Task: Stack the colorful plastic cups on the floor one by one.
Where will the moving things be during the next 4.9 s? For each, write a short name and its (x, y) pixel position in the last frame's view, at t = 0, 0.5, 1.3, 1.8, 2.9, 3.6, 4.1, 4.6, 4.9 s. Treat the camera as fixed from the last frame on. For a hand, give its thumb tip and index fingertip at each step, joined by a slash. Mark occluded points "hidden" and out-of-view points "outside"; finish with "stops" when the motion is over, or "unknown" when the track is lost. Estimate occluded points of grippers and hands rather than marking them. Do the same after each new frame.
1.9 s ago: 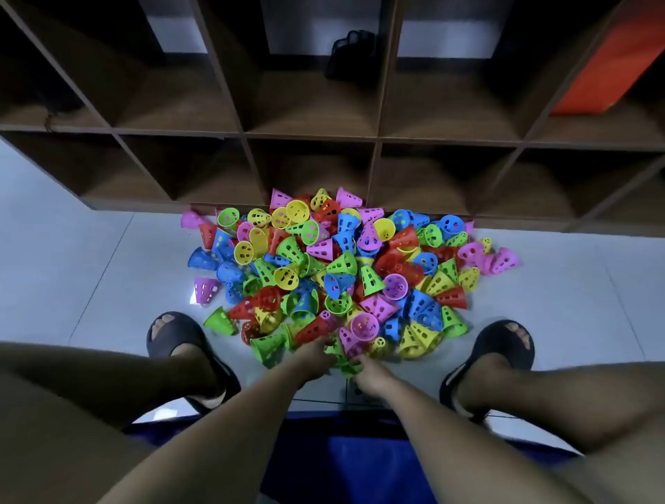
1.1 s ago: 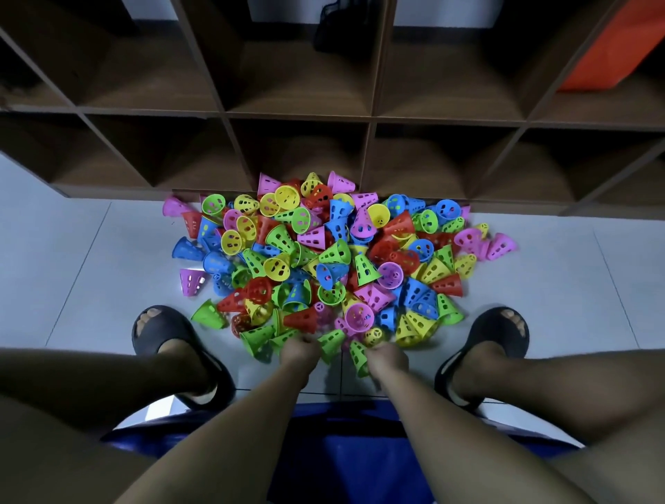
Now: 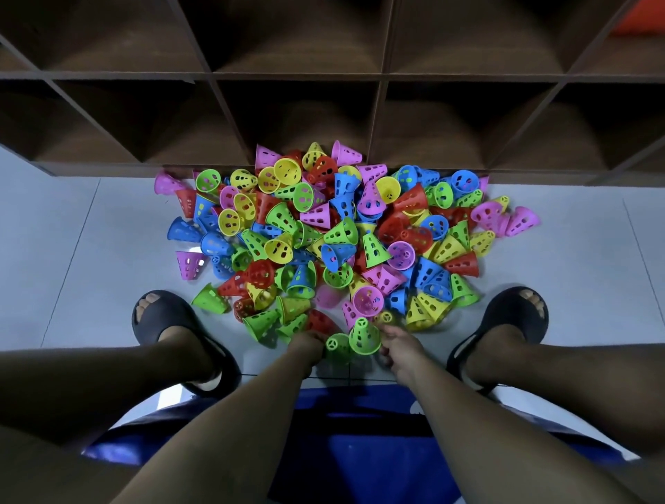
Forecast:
green plastic cup: (364, 337) (349, 346) (371, 376) (371, 376) hidden (365, 376) (357, 374) (349, 378) hidden
red plastic cup: (322, 323) (322, 323) (322, 317) (317, 319) (373, 382) (362, 353) (357, 351) (354, 360) (351, 368)
left hand: (317, 351)/(329, 345) (327, 353)/(335, 347) (316, 322)/(318, 308) (307, 323)/(309, 321) (355, 370)/(360, 376) (345, 346)/(351, 350) (340, 342)/(349, 347) (341, 347)/(346, 353) (344, 355)/(343, 355)
right hand: (382, 342)/(376, 330) (367, 346)/(359, 335) (370, 325)/(362, 308) (376, 332)/(371, 313) (386, 364)/(381, 365) (383, 351)/(373, 361) (378, 357)/(368, 371) (388, 346)/(377, 359) (369, 349)/(363, 363)

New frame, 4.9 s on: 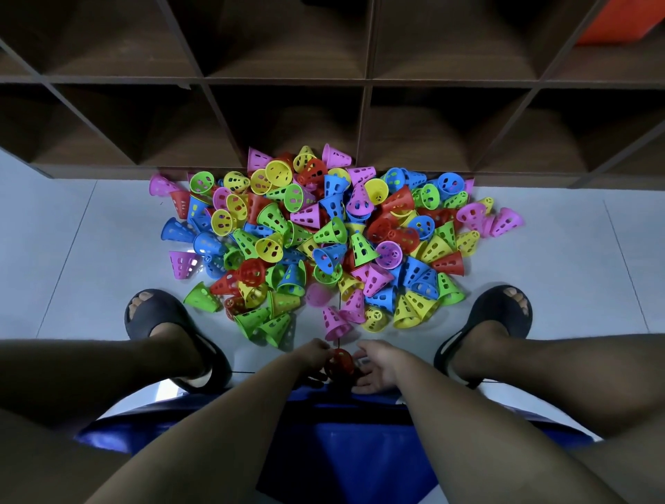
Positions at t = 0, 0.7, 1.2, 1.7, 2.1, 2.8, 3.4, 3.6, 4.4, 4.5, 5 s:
pink plastic cup: (354, 308) (354, 308) (354, 308) (354, 308) (354, 308) (354, 308) (351, 301) (350, 303) (367, 290) (365, 291) (337, 324)
pink plastic cup: (335, 323) (335, 323) (335, 323) (330, 305) (342, 341) hidden hidden hidden hidden hidden hidden
yellow plastic cup: (375, 319) (367, 320) (369, 316) (373, 325) (366, 320) (340, 342) (336, 350) (336, 350) (336, 350) (336, 350) hidden
green plastic cup: (276, 329) (276, 329) (276, 329) (276, 329) (276, 329) (276, 329) (280, 322) (282, 326) (340, 328) (341, 336) (334, 349)
left hand: (332, 351)/(332, 351) (326, 327)/(322, 317) (326, 313)/(331, 310) (322, 319)/(318, 316) (330, 342)/(333, 337) (301, 344)/(308, 336) (285, 335)/(282, 325) (278, 330)/(277, 328) (322, 333)/(325, 332) (325, 338)/(329, 337) (309, 350)/(320, 342)
right hand: (357, 345)/(351, 359) (375, 309)/(379, 310) (360, 319)/(362, 306) (377, 322)/(372, 314) (378, 301)/(378, 303) (341, 327)/(341, 327) (344, 311)/(348, 313) (349, 310)/(348, 305) (377, 310)/(372, 309) (378, 313)/(373, 309) (355, 341)/(348, 331)

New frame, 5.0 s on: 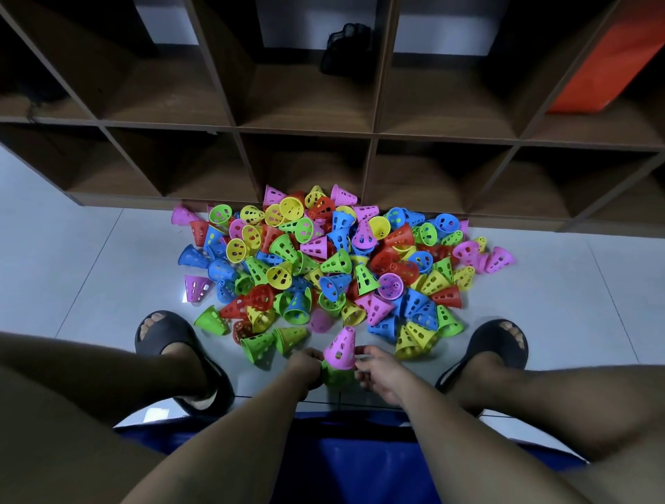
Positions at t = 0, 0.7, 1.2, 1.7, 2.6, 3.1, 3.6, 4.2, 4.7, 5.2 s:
pink plastic cup: (341, 349) (338, 376) (344, 346) (345, 346) (345, 346) hidden hidden hidden hidden hidden
yellow plastic cup: (291, 338) (291, 338) (291, 338) (289, 330) (330, 331) (337, 343) (335, 339) hidden hidden hidden
pink plastic cup: (375, 308) (375, 308) (375, 308) (368, 302) (365, 308) (356, 335) (349, 346) (342, 349) stops
green plastic cup: (258, 346) (258, 346) (258, 346) (258, 346) (258, 346) (258, 346) (258, 346) (262, 339) (292, 329) (349, 326)
yellow plastic cup: (407, 344) (407, 344) (407, 344) (407, 344) (407, 344) (407, 344) (407, 344) (405, 337) (403, 336) (388, 318)
left hand: (313, 375)/(323, 367) (324, 377)/(332, 379) (314, 345)/(314, 340) (290, 338)/(289, 328) (307, 346)/(315, 337) (326, 351)/(334, 343) (334, 350)/(320, 342) (274, 336)/(261, 340) (280, 337)/(281, 333) (330, 335)/(332, 328)
right hand: (358, 366)/(351, 356) (347, 373)/(349, 382) (361, 348)/(357, 346) (375, 314)/(370, 309) (377, 326)/(373, 318) (376, 336)/(365, 329) (368, 341)/(361, 336) (402, 353)/(400, 346) (404, 346)/(403, 340) (403, 338)/(395, 332)

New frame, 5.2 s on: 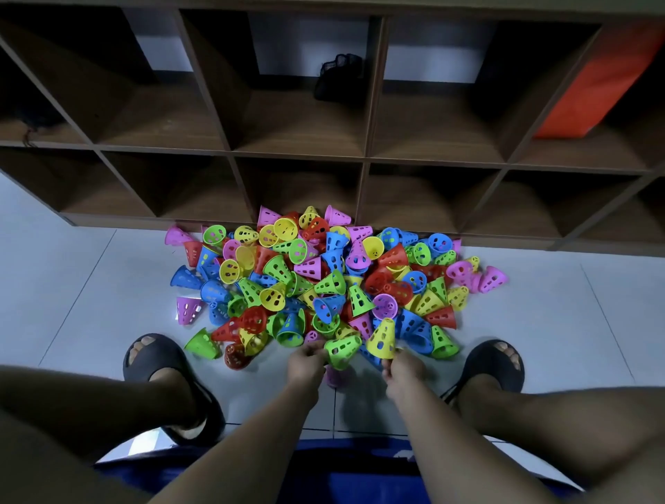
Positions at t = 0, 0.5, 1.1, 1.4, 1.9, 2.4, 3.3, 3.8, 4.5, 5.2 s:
green plastic cup: (343, 349) (337, 365) (349, 351) stops
yellow plastic cup: (382, 340) (355, 358) (356, 343) stops
yellow plastic cup: hidden hidden (400, 358) (407, 361) (414, 356) (400, 350) (340, 374) hidden hidden hidden
pink plastic cup: (314, 339) (314, 339) (312, 339) (313, 342) (318, 357) (315, 358) (323, 346) (339, 370) (336, 370) hidden
blue plastic cup: (371, 354) (371, 354) (371, 354) (371, 354) (371, 354) (371, 354) (371, 354) (375, 354) (381, 342) (335, 365)
left hand: (323, 358)/(325, 351) (327, 376)/(322, 366) (318, 351)/(314, 331) (321, 351)/(318, 333) (323, 363)/(326, 351) (319, 372)/(317, 351) (309, 338)/(317, 338) (332, 361)/(339, 359) (301, 331)/(303, 330) (296, 330)/(295, 331)
right hand: (397, 362)/(389, 355) (377, 364)/(369, 353) (392, 374)/(387, 369) (401, 376)/(408, 363) (415, 369)/(415, 355) (413, 362)/(408, 354) (358, 378)/(353, 372) (378, 369)/(374, 359) (391, 354)/(391, 349) (347, 377)/(351, 370)

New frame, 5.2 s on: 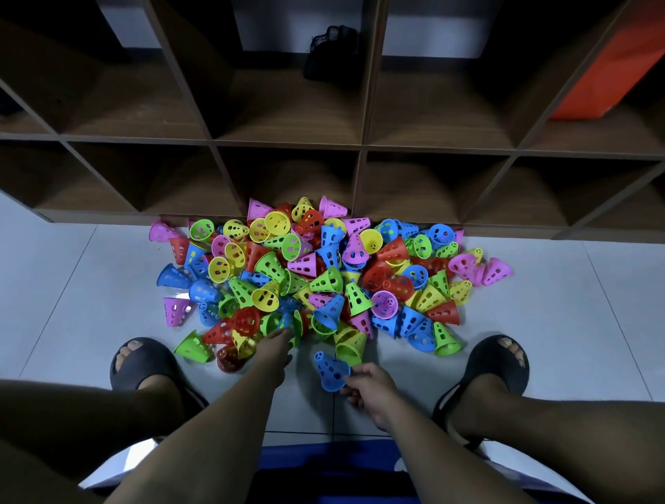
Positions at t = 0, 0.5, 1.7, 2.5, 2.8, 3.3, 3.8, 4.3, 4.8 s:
green plastic cup: (348, 353) (348, 353) (354, 346) (336, 367) hidden hidden hidden hidden hidden
yellow plastic cup: (354, 344) (354, 344) (355, 330) (336, 377) (334, 377) (334, 377) (334, 377) hidden hidden
green plastic cup: (288, 330) (283, 327) (336, 376) hidden hidden hidden hidden hidden hidden
blue plastic cup: (287, 320) (287, 320) (287, 320) (284, 329) (286, 327) (294, 326) (340, 360) (326, 373) (335, 385)
green plastic cup: (357, 299) (357, 299) (357, 299) (357, 299) (357, 299) (357, 300) (351, 313) (345, 363) (333, 369)
left hand: (291, 332)/(291, 332) (278, 339)/(277, 338) (316, 377)/(324, 374) (293, 345)/(291, 331) (288, 341)/(288, 334) (285, 342)/(281, 344) (320, 354)/(324, 357) (316, 370)/(320, 373) (304, 332)/(303, 329)
right hand: (346, 382)/(351, 374) (363, 362)/(366, 351) (368, 355)/(366, 346) (358, 378)/(352, 374) (373, 345)/(366, 336) (370, 315)/(366, 305) (362, 333)/(362, 326) (365, 373)/(359, 365) (384, 340)/(376, 334)

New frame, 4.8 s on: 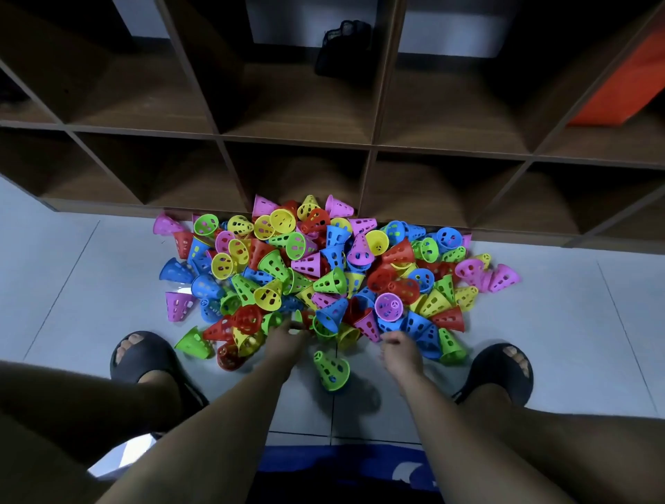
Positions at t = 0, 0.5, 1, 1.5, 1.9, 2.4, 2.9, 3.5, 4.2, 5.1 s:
green plastic cup: (298, 321) (296, 323) (295, 325) (336, 341) (332, 364) hidden hidden hidden hidden hidden
blue cup with pink cup nested inside: (389, 307) (387, 309) (391, 305) (364, 299) (343, 324) (336, 371) (336, 379) (336, 379) (336, 379) hidden
red plastic cup: hidden hidden hidden hidden (298, 332) (298, 332) (301, 324) (299, 328) (346, 354) hidden
blue plastic cup: (332, 315) (332, 315) (332, 315) (332, 315) (332, 315) (332, 315) (334, 312) (331, 314) (364, 308) (336, 375)
left hand: (305, 333)/(305, 330) (299, 335)/(304, 332) (278, 330)/(271, 320) (311, 340)/(317, 336) (317, 365)/(322, 363) (313, 374)/(319, 368) (301, 337)/(303, 331) (303, 336)/(305, 336) (325, 351)/(331, 341) (320, 359)/(325, 353)
right hand: (387, 345)/(379, 338) (398, 318)/(396, 308) (407, 323)/(400, 311) (384, 303)/(383, 309) (362, 332)/(360, 335) (359, 371)/(354, 373) (341, 331)/(340, 316) (347, 329)/(343, 319) (372, 327)/(368, 323) (362, 368)/(354, 364)

